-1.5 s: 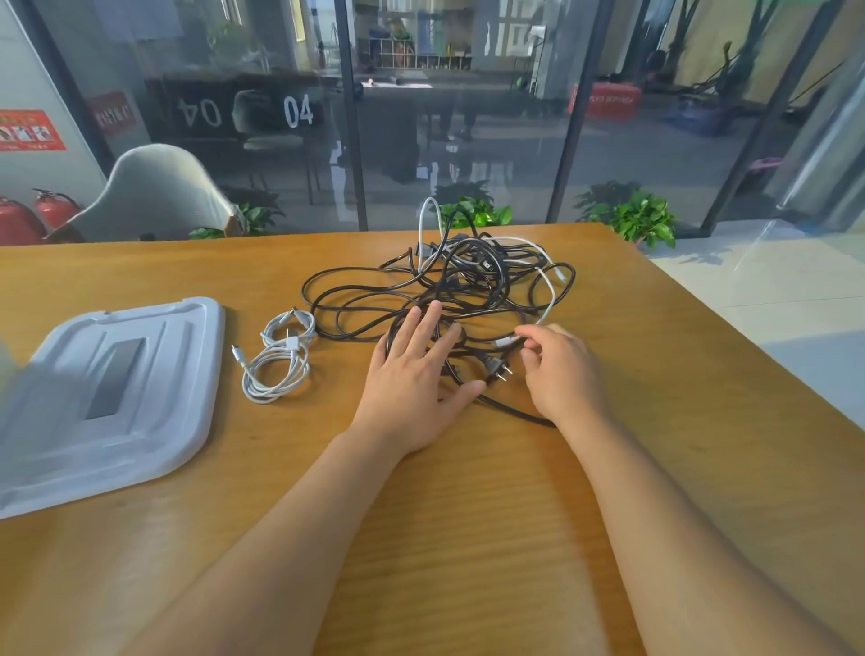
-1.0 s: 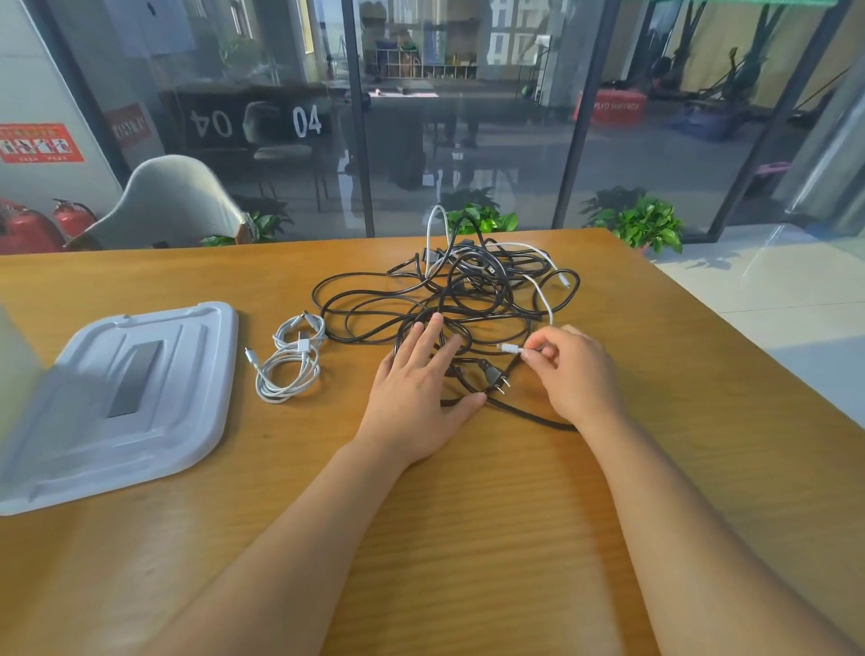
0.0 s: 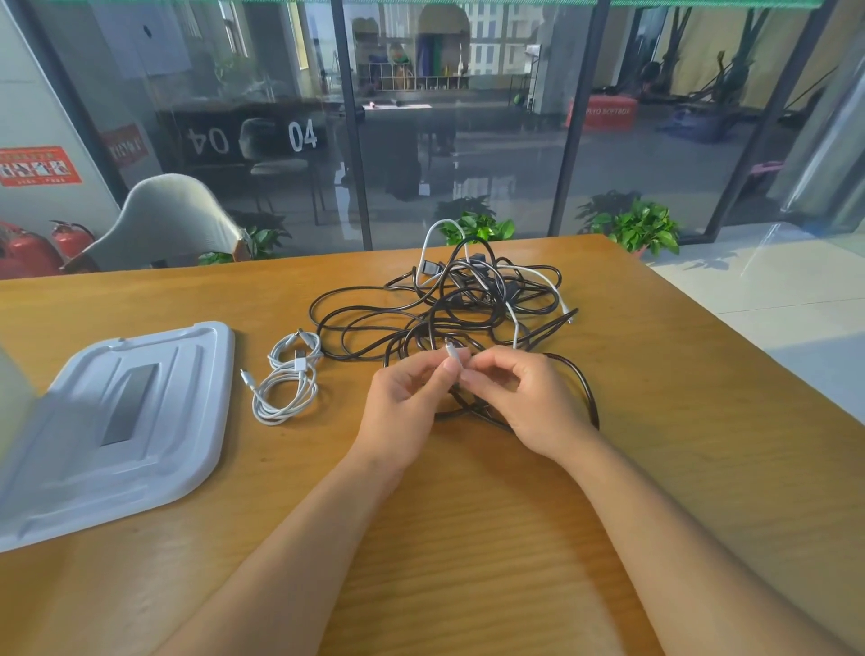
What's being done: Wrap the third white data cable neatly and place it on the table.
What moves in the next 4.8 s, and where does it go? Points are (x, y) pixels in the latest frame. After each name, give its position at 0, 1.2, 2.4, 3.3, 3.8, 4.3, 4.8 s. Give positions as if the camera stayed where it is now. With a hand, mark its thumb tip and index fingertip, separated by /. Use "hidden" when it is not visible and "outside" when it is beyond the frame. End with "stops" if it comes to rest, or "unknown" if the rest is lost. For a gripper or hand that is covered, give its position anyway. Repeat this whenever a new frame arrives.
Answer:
white data cable: (506, 318) (481, 344) (466, 345) (452, 341) (449, 342) (447, 344) (461, 351)
left hand: (454, 359)/(471, 354) (427, 344)/(445, 373) (445, 338)/(471, 342) (428, 340)/(442, 362) (457, 357)/(475, 361) (443, 345)/(453, 377) (468, 361)/(466, 371)
right hand: (461, 372)/(459, 375) (475, 362)/(478, 369) (467, 371)/(469, 382) (502, 343)/(498, 353) (458, 372)/(454, 380) (503, 353)/(507, 364) (470, 366)/(474, 374)

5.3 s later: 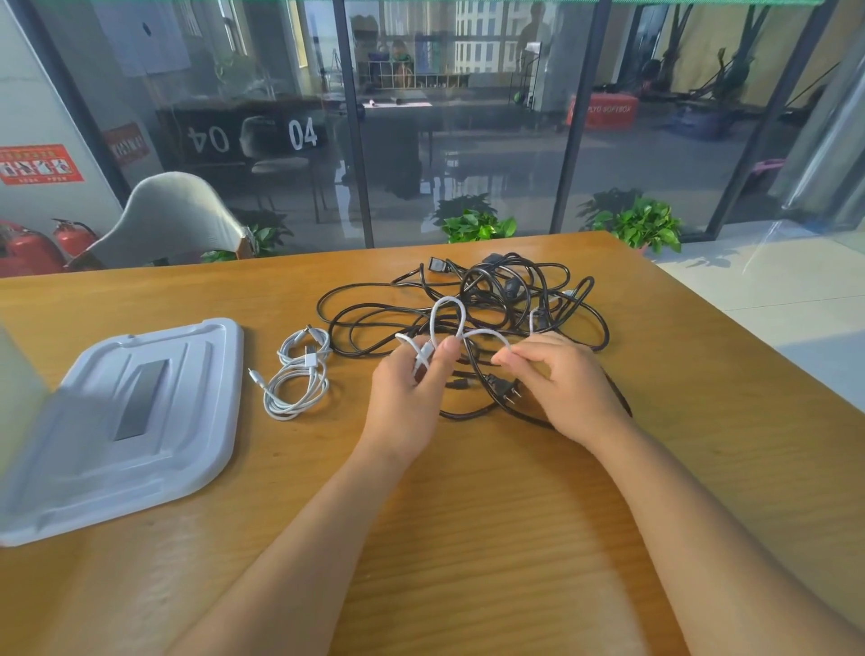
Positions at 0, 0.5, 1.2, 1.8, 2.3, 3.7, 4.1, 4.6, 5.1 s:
white data cable: (453, 334) (468, 344) (452, 346) (339, 395) (356, 408) (374, 407) (357, 411) (367, 412) (361, 406)
left hand: (449, 334)/(451, 368) (492, 357)/(496, 355) (465, 353)/(469, 367) (340, 396)/(337, 419) (352, 426)/(330, 380) (350, 422)/(360, 410) (287, 371)/(302, 422) (271, 368)/(344, 403) (278, 377)/(344, 391)
right hand: (501, 352)/(492, 358) (469, 367)/(452, 374) (491, 369)/(488, 372) (492, 369)/(469, 357) (421, 394)/(413, 344) (393, 411)/(401, 392) (348, 459)/(328, 472) (318, 488)/(322, 506) (328, 470)/(327, 496)

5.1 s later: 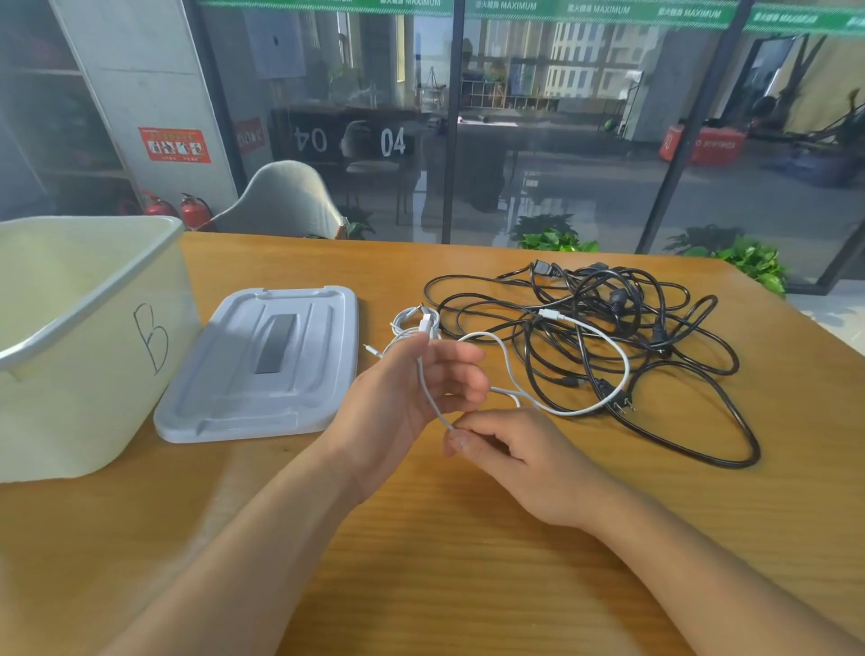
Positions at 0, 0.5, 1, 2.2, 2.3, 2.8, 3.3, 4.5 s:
white data cable: (495, 376) (489, 375) (496, 369) (518, 403) (515, 401) (511, 386) (500, 376) (493, 365)
left hand: (425, 334)/(482, 359) (428, 330)/(480, 351) (441, 331)/(488, 369) (462, 364)/(500, 407) (459, 365)/(499, 385) (456, 355)/(505, 381) (478, 361)/(503, 410) (460, 363)/(497, 394)
right hand: (453, 432)/(447, 457) (451, 431)/(445, 456) (511, 392)/(523, 422) (482, 382)/(465, 413) (470, 399)/(458, 418) (461, 397)/(465, 449) (464, 444)/(496, 478) (478, 400)/(478, 433)

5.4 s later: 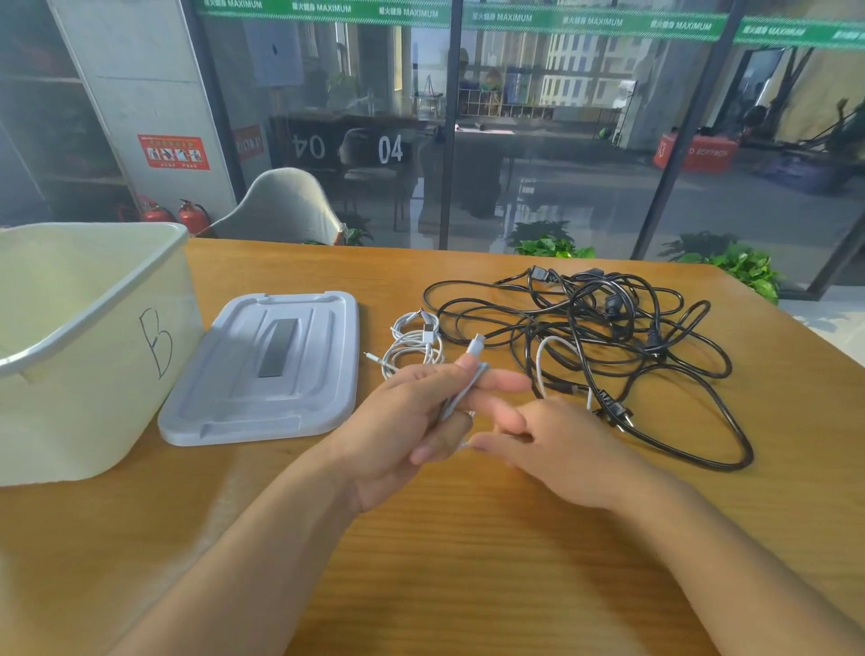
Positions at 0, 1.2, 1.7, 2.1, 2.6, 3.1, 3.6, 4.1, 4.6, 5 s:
white data cable: (480, 385) (467, 381) (443, 391) (473, 398) (505, 406) (472, 383) (450, 378) stops
left hand: (472, 358)/(522, 390) (453, 355)/(491, 365) (437, 337)/(475, 336) (488, 372)/(488, 447) (507, 394)/(533, 452) (469, 372)/(493, 426) (453, 339)/(492, 338) (444, 327)/(453, 381) (426, 332)/(446, 356) (430, 329)/(445, 376)
right hand: (471, 434)/(518, 462) (473, 402)/(479, 448) (441, 444)/(438, 491) (474, 445)/(503, 468) (510, 382)/(549, 402) (500, 387)/(496, 419) (447, 428)/(441, 473) (445, 432)/(444, 395) (452, 407)/(447, 414) (461, 402)/(459, 395)

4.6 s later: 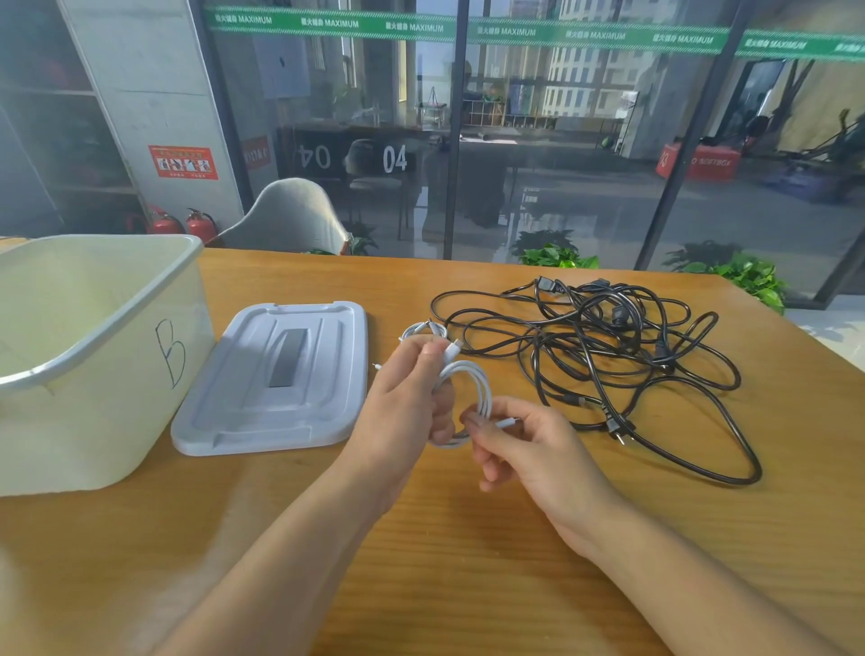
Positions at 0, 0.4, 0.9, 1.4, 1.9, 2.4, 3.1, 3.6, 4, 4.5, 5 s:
white data cable: (462, 399) (466, 394) (452, 379) (458, 388) (469, 392) (458, 384) (459, 387) (442, 374) (473, 393) (466, 392) (466, 395)
left hand: (438, 344)/(457, 368) (442, 341)/(456, 388) (410, 332)/(439, 368) (430, 336)/(448, 380) (441, 343)/(458, 393) (420, 332)/(440, 369) (420, 332)/(439, 372) (394, 328)/(419, 365) (440, 341)/(454, 387) (434, 341)/(444, 382) (434, 341)/(453, 389)
right hand: (464, 419)/(459, 426) (473, 415)/(470, 407) (481, 415)/(479, 403) (480, 415)/(463, 400) (460, 429)/(461, 423) (485, 413)/(466, 386) (493, 414)/(467, 407) (476, 420)/(473, 408) (480, 422)/(486, 396) (487, 421)/(476, 393) (477, 438)/(478, 363)

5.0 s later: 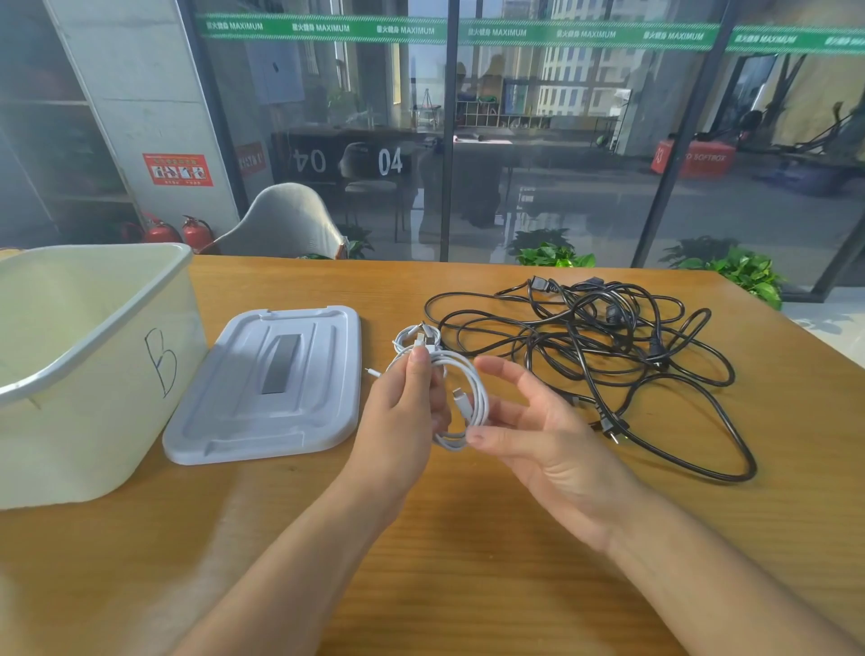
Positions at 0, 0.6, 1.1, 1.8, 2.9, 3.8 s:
white data cable: (456, 398) (475, 395) (471, 382) (466, 389) (505, 384) (493, 404)
left hand: (423, 344)/(443, 392) (434, 346)/(457, 395) (428, 346)/(458, 384) (430, 343)/(459, 386) (489, 388)/(502, 380) (484, 397)/(480, 349)
right hand: (467, 441)/(468, 365) (456, 419)/(481, 364) (492, 378)/(521, 379) (503, 379)/(519, 382) (537, 360)/(539, 344) (515, 378)/(514, 367)

